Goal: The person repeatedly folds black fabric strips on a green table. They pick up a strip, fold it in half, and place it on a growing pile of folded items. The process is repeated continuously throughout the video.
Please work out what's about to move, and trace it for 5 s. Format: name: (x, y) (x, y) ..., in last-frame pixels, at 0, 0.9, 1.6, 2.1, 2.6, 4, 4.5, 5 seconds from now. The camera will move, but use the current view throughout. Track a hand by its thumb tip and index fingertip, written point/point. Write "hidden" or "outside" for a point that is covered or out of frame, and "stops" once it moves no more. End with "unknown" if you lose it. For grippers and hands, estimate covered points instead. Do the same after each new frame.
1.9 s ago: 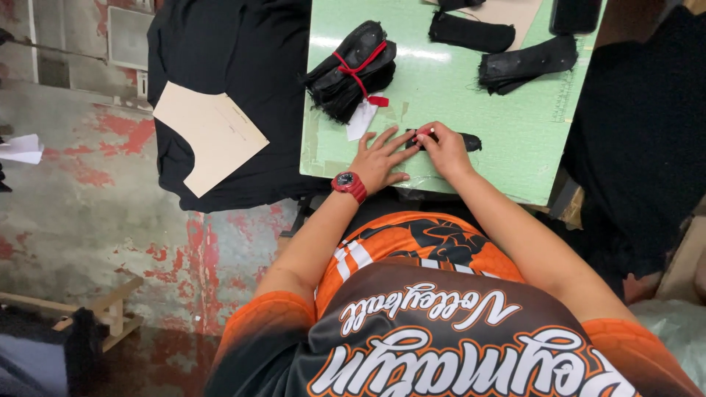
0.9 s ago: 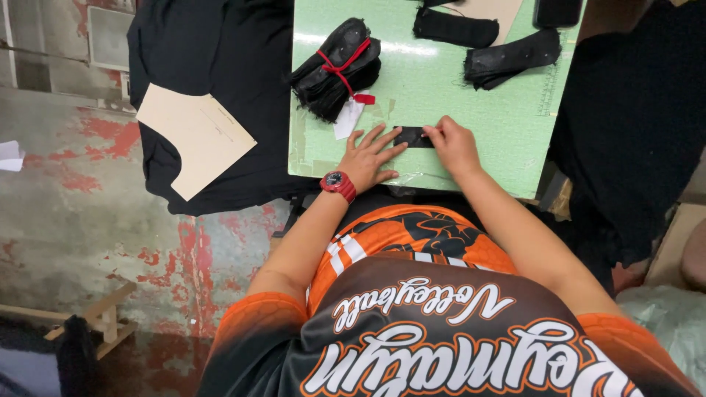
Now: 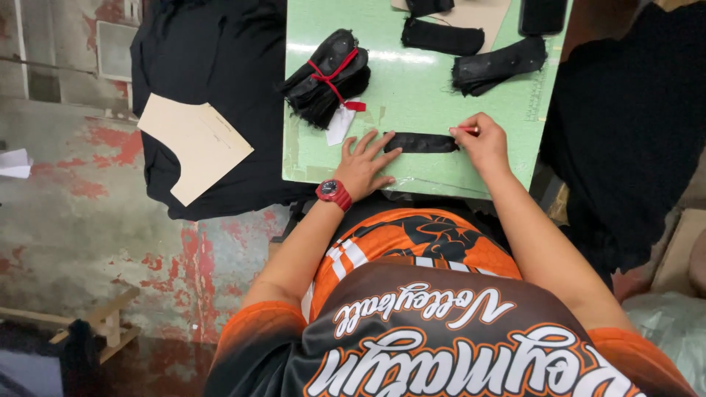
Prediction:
black fabric strip: (442, 36) (442, 36) (442, 36) (442, 36) (442, 36) (459, 38) (460, 44) (456, 44)
short red marking pencil: (468, 129) hidden (434, 137) hidden hidden hidden hidden (468, 28)
left hand: (393, 180)/(401, 149) (397, 177)/(406, 149) (396, 178)/(408, 150) (399, 171)/(412, 155) (395, 143)/(391, 138) (452, 49)/(453, 39) (456, 47)/(458, 38) (450, 19)/(450, 25)
right hand: (452, 131)/(461, 128) (407, 145)/(410, 142) (431, 141)/(432, 136) (421, 142)/(434, 135) (437, 150)/(447, 148) (487, 29)/(479, 40) (479, 49)/(485, 47) (460, 41)/(480, 38)

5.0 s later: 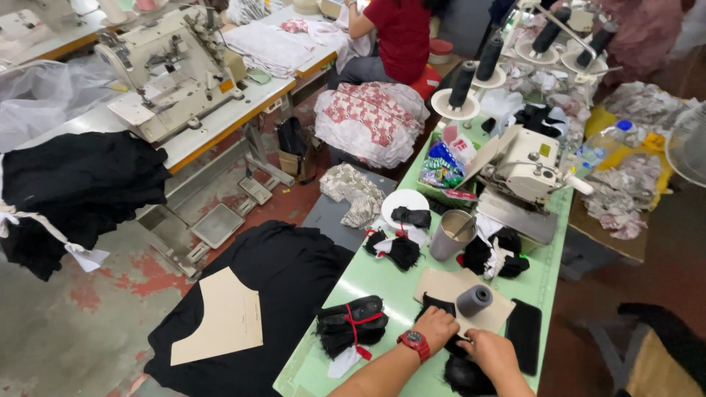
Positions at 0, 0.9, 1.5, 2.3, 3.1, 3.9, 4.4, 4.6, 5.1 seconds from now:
black fabric strip: (455, 345) outside outside outside outside outside outside outside outside
short red marking pencil: (464, 339) (454, 392) outside hidden outside outside outside outside outside
left hand: (453, 327)/(452, 330) outside outside/(386, 393) (396, 396)/(392, 391) outside outside outside outside outside
right hand: (458, 345)/(472, 350) outside outside outside outside outside outside outside outside

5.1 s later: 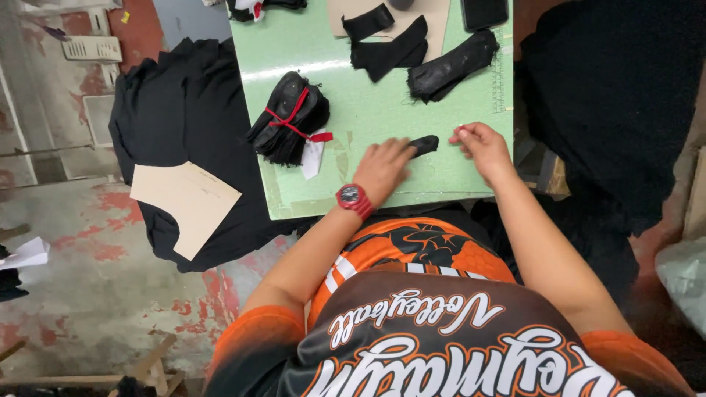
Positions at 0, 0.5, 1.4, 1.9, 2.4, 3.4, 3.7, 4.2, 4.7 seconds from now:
black fabric strip: (415, 148) (409, 149) (405, 151) (403, 152) (392, 156) (396, 153) (402, 152) (452, 66) (454, 70)
short red marking pencil: (461, 130) (447, 140) (383, 154) (378, 159) (400, 149) (430, 127) (439, 133) (495, 55) hidden
left hand: (408, 173)/(415, 149) (414, 179)/(427, 150) (366, 205)/(372, 174) (369, 204)/(373, 173) (369, 203)/(373, 172) (371, 203)/(374, 173) (378, 164)/(369, 154) (420, 92)/(412, 90) (382, 85)/(380, 72)
right hand: (462, 134)/(457, 131) (441, 140)/(440, 138) (376, 159)/(377, 156) (371, 163)/(375, 158) (389, 152)/(395, 151) (417, 126)/(426, 133) (429, 139)/(435, 132) (482, 62)/(490, 57) (427, 25)/(427, 29)

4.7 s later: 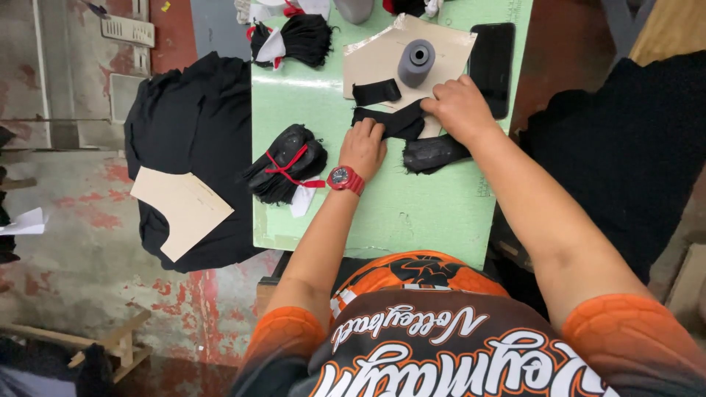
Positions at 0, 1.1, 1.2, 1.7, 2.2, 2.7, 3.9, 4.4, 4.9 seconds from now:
black fabric strip: (403, 118) (393, 229) (391, 228) (389, 220) (389, 222) (429, 228) (503, 215) (396, 221) (382, 220)
short red marking pencil: hidden hidden hidden (431, 222) (446, 224) (461, 226) (511, 214) (482, 205) (448, 195)
left hand: (382, 142)/(382, 131) (368, 231)/(370, 225) (367, 230)/(366, 224) (362, 219)/(354, 216) (364, 218)/(358, 212) (402, 224)/(397, 221) (489, 217)/(491, 219) (365, 222)/(368, 217) (357, 210)/(347, 200)
right hand: (431, 102)/(430, 105) (417, 238)/(419, 233) (415, 234)/(418, 230) (420, 227)/(426, 225) (416, 228)/(413, 212) (451, 231)/(457, 226) (507, 213)/(509, 212) (418, 226)/(418, 210) (445, 200)/(442, 195)

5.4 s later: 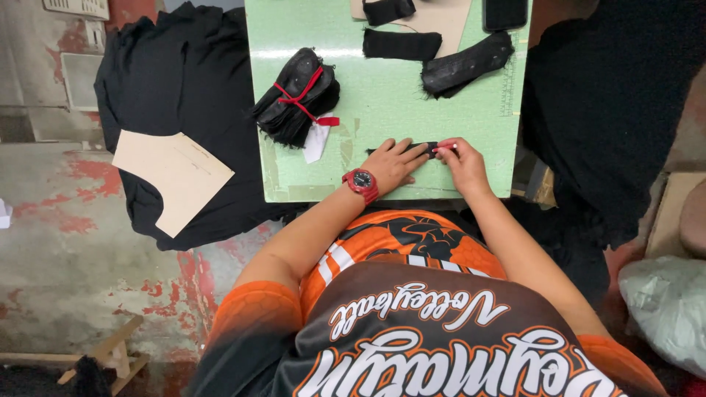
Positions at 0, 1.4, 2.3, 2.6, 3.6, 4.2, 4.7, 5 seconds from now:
black fabric strip: (406, 150) (409, 151) (397, 153) (396, 155) (466, 64) (465, 71) stops
black fabric strip: (403, 44) (403, 44) (403, 44) (403, 44) (403, 44) (416, 50) (420, 49) (420, 100)
short red marking pencil: (447, 147) (375, 153) (432, 139) (427, 142) (508, 60) (487, 81) (468, 101) (455, 113)
left hand: (412, 179)/(427, 155) (366, 194)/(374, 168) (365, 193)/(375, 166) (365, 192)/(374, 166) (432, 85)/(423, 82) (415, 59)/(410, 54) (415, 63)/(411, 46) (393, 111)/(397, 107)
right hand: (440, 149)/(438, 143) (366, 155)/(378, 155) (422, 138)/(426, 141) (416, 143)/(423, 144) (496, 66)/(505, 60) (429, 61)/(432, 51) (433, 42)/(439, 38) (452, 108)/(454, 102)

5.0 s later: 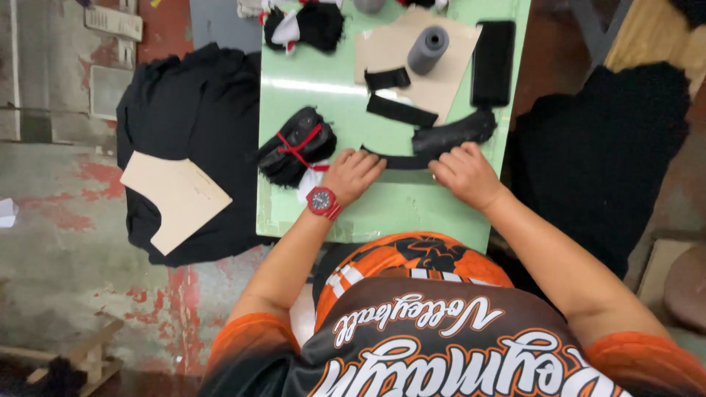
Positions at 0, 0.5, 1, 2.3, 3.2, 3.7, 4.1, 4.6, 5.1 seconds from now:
black fabric strip: (404, 161) (390, 199) (392, 200) (385, 197) (408, 199) (471, 198) (492, 196) (487, 196) (398, 194)
short red marking pencil: (435, 175) (424, 198) (424, 191) hidden (440, 197) (497, 196) (490, 190) (501, 192) (426, 191)
left hand: (379, 167)/(383, 163) (369, 201)/(366, 199) (369, 197)/(361, 195) (364, 196)/(357, 185) (384, 196)/(378, 190) (451, 195)/(442, 191) (497, 198)/(491, 194) (478, 194)/(474, 193) (373, 203)/(367, 173)
right hand: (432, 171)/(435, 165) (418, 202)/(421, 198) (420, 197)/(427, 198) (410, 200)/(414, 189) (432, 201)/(436, 197) (490, 195)/(492, 194) (486, 188)/(486, 189) (496, 191)/(499, 191) (411, 206)/(420, 181)

